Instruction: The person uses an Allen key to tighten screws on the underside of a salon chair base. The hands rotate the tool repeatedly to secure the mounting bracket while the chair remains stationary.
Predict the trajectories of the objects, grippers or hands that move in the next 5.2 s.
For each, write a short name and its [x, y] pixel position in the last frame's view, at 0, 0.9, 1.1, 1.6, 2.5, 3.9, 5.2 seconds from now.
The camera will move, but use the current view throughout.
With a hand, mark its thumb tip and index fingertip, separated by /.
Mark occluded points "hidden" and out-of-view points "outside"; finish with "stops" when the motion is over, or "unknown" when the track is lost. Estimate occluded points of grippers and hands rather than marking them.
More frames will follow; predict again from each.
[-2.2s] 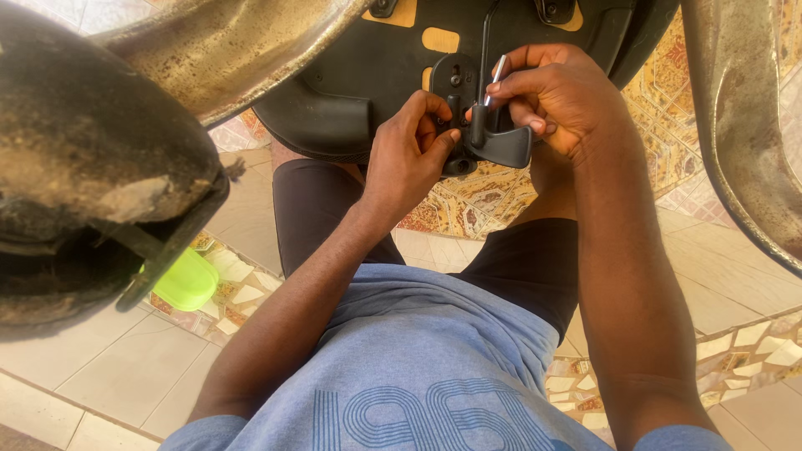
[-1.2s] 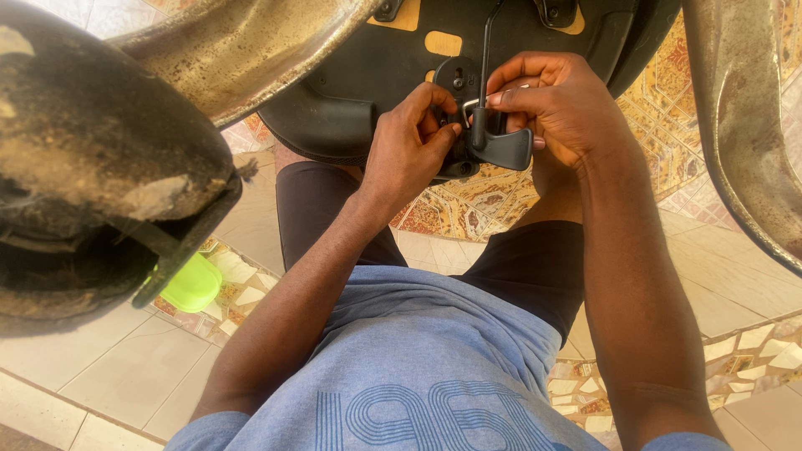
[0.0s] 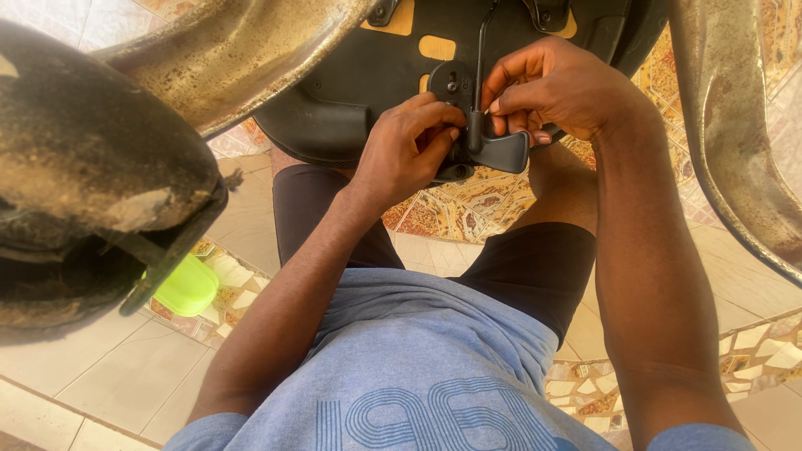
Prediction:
silver Allen key: [487, 111] [486, 105] [481, 103] [492, 91] [459, 84] [436, 139] [487, 113]
left hand: [453, 135]/[458, 126] [453, 129]/[450, 120] [456, 124]/[451, 125] [459, 129]/[451, 126] [436, 90]/[441, 38] [416, 141]/[403, 156] [463, 121]/[465, 113]
right hand: [496, 107]/[487, 107] [494, 111]/[483, 113] [488, 108]/[477, 109] [499, 88]/[501, 87] [462, 72]/[466, 79] [492, 73]/[478, 96] [488, 126]/[490, 135]

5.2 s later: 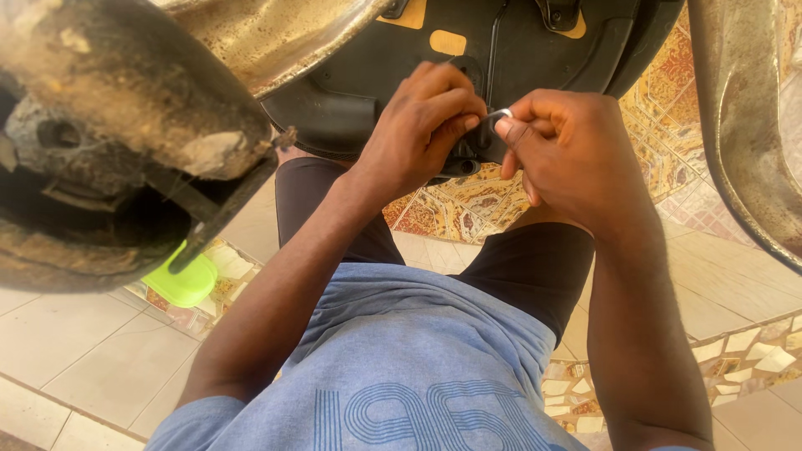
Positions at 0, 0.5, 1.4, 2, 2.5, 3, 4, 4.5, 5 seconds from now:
silver Allen key: [497, 113] [490, 125] [518, 94] [547, 91] hidden hidden [501, 55] [489, 110] [474, 115]
left hand: [472, 120]/[475, 112] [468, 140]/[463, 114] [514, 171]/[467, 149] [503, 163]/[460, 101] [497, 167]/[454, 113] [496, 172]/[458, 117] [487, 152]/[460, 156] [486, 150]/[454, 130] [486, 150]/[456, 128]
right hand: [498, 125]/[499, 135] [485, 133]/[496, 138] [534, 106]/[530, 122] [562, 107]/[554, 119] [549, 133]/[528, 125] [534, 144]/[538, 147] [527, 95]/[525, 110] [509, 102]/[493, 78] [483, 107]/[491, 101]

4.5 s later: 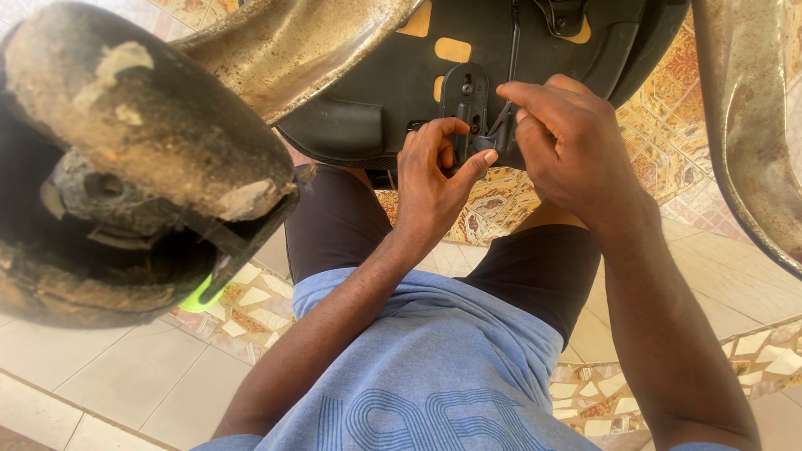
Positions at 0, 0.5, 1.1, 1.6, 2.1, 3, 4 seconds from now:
silver Allen key: [501, 116] [485, 121] [484, 127] [494, 131] [491, 133] [506, 130] [501, 125]
left hand: [496, 156]/[464, 135] [496, 156]/[466, 133] [495, 157]/[466, 133] [488, 154]/[470, 114] [492, 160]/[472, 122] [494, 135]/[491, 122] [487, 129]/[476, 133]
right hand: [522, 109]/[506, 85] [495, 113]/[503, 107] [490, 125]/[500, 128] [483, 143]/[506, 125] [485, 156]/[508, 158] [505, 141]/[545, 134] [518, 120]/[505, 145]

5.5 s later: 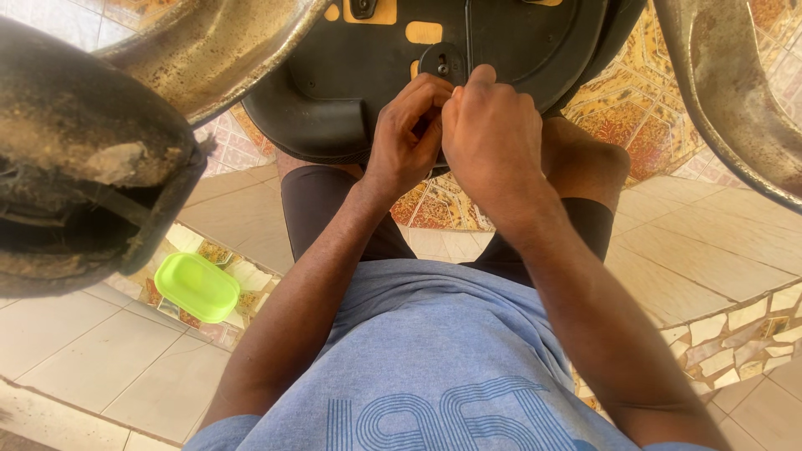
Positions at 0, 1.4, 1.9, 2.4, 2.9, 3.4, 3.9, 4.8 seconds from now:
left hand: [452, 107]/[459, 102] [457, 121]/[456, 110] [458, 120]/[459, 114] [456, 120]/[459, 109] [464, 125]/[461, 109] [464, 121]/[460, 109] stops
right hand: [452, 90]/[471, 105] [458, 101]/[444, 160] [453, 102]/[449, 145] [454, 126]/[463, 170] [477, 135]/[492, 143] [474, 125]/[486, 117] [493, 144]/[478, 117] [465, 96]/[481, 134]

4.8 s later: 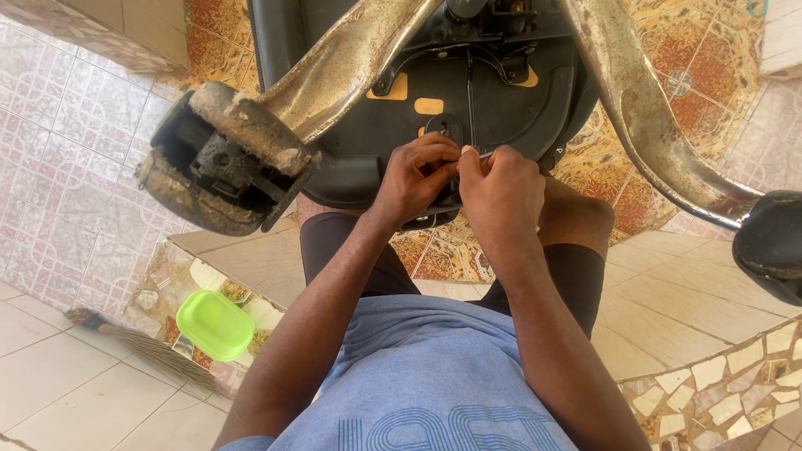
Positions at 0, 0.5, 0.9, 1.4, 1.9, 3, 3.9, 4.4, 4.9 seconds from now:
silver Allen key: hidden [479, 148] [474, 151] [467, 156] [460, 160] hidden [487, 167] [482, 165] [473, 165]
left hand: [462, 167]/[462, 158] [462, 167]/[462, 159] [463, 169]/[460, 160] [459, 168]/[461, 161] [461, 167]/[460, 162] [462, 171]/[464, 159] [462, 168]/[463, 162] [463, 171]/[464, 160] [401, 139]/[396, 103]
right hand: [466, 150]/[480, 179] [465, 148]/[481, 163] [467, 172]/[465, 160] [452, 164]/[474, 168] [444, 157]/[443, 186] [487, 175]/[486, 169] [465, 156]/[469, 199] [464, 159]/[466, 191] [473, 157]/[489, 164]

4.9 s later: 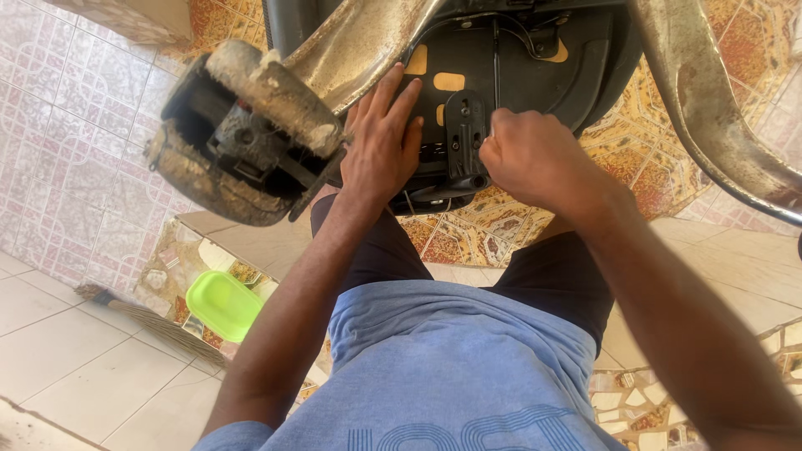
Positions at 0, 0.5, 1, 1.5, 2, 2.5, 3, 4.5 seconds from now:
silver Allen key: [493, 149] [483, 148] [473, 147] [478, 145] [479, 146] [481, 144] [484, 142] [491, 140]
left hand: [416, 119]/[412, 79] [420, 127]/[411, 95] [418, 127]/[408, 97] [418, 127]/[409, 98] [420, 125]/[409, 98] [416, 124]/[407, 100] [415, 125]/[405, 102] [471, 149]/[481, 137]
right hand: [492, 140]/[509, 149] [492, 148]/[491, 138] [487, 145]/[493, 171] [453, 130]/[471, 180] [461, 142]/[466, 173] [486, 159]/[497, 161] [497, 149]/[501, 140] [504, 124]/[496, 147]

